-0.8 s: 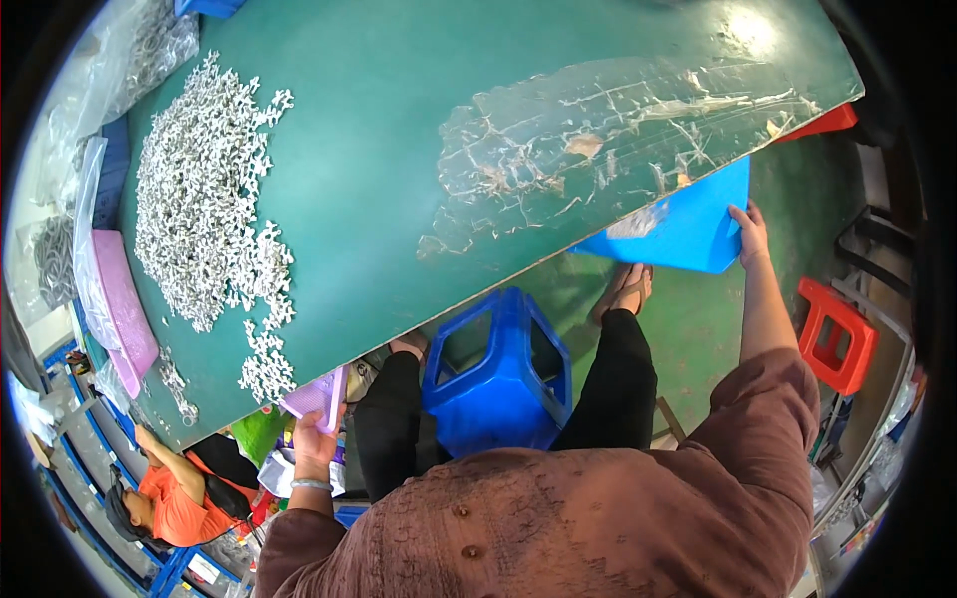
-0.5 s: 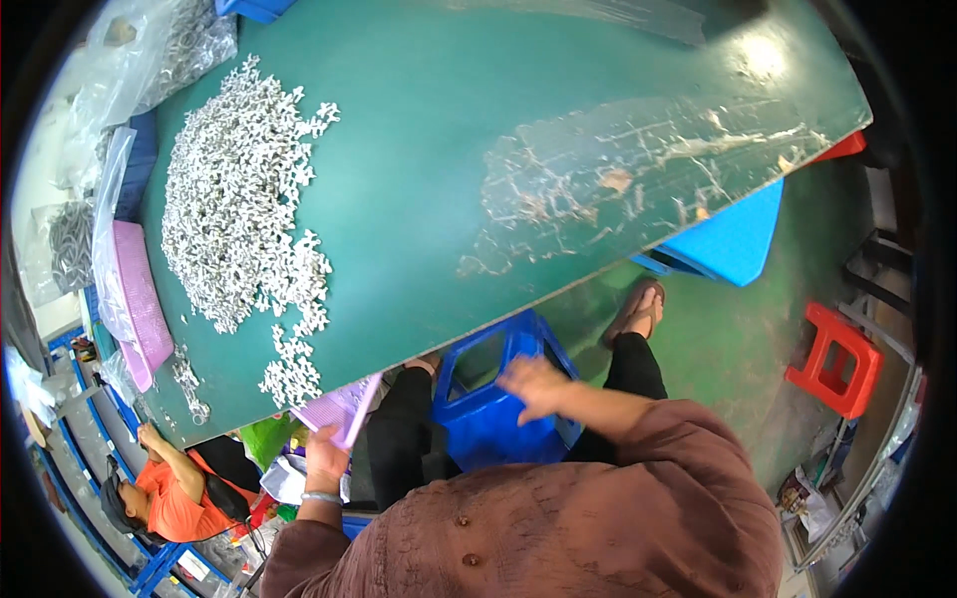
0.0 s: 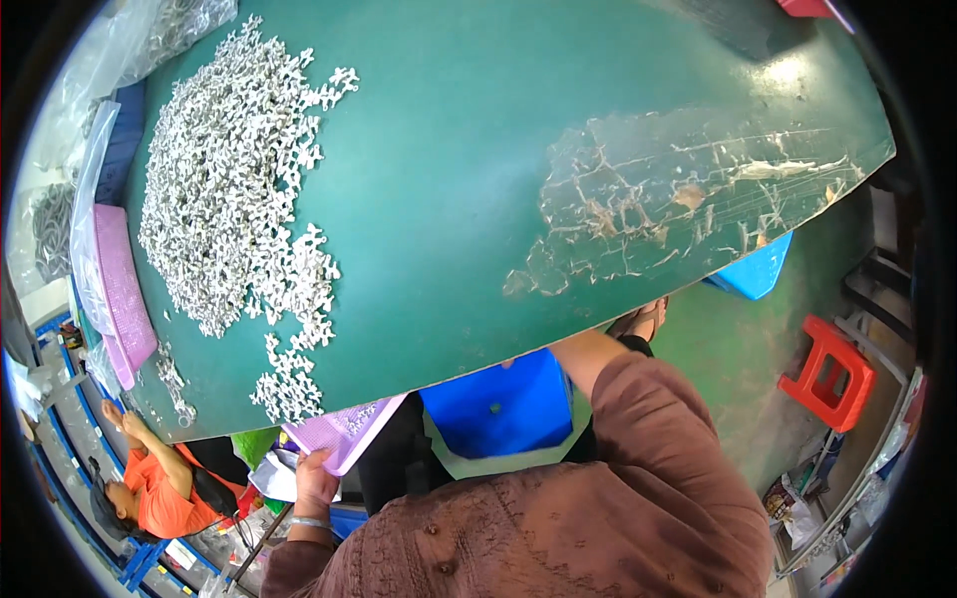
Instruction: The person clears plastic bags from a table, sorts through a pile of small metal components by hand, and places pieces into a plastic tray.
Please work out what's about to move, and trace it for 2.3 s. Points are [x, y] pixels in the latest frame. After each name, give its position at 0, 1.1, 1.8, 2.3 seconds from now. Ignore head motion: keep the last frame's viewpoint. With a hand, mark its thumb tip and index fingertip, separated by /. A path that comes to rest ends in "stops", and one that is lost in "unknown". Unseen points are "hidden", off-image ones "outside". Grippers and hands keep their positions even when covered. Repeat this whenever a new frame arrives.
purple plastic mesh tray: [347, 428] [405, 372] [390, 388] [406, 380]
light blue plastic stool: [752, 268] [675, 287] [502, 396] [520, 359]
dark blue plastic stool: [498, 402] [559, 257] hidden hidden
left hand: [327, 449]/[321, 425] [361, 437]/[355, 406] [341, 438]/[337, 410] [349, 429]/[347, 400]
right hand: [514, 362]/[501, 334] [652, 283]/[676, 214] [541, 373]/[548, 312] [552, 372]/[560, 326]

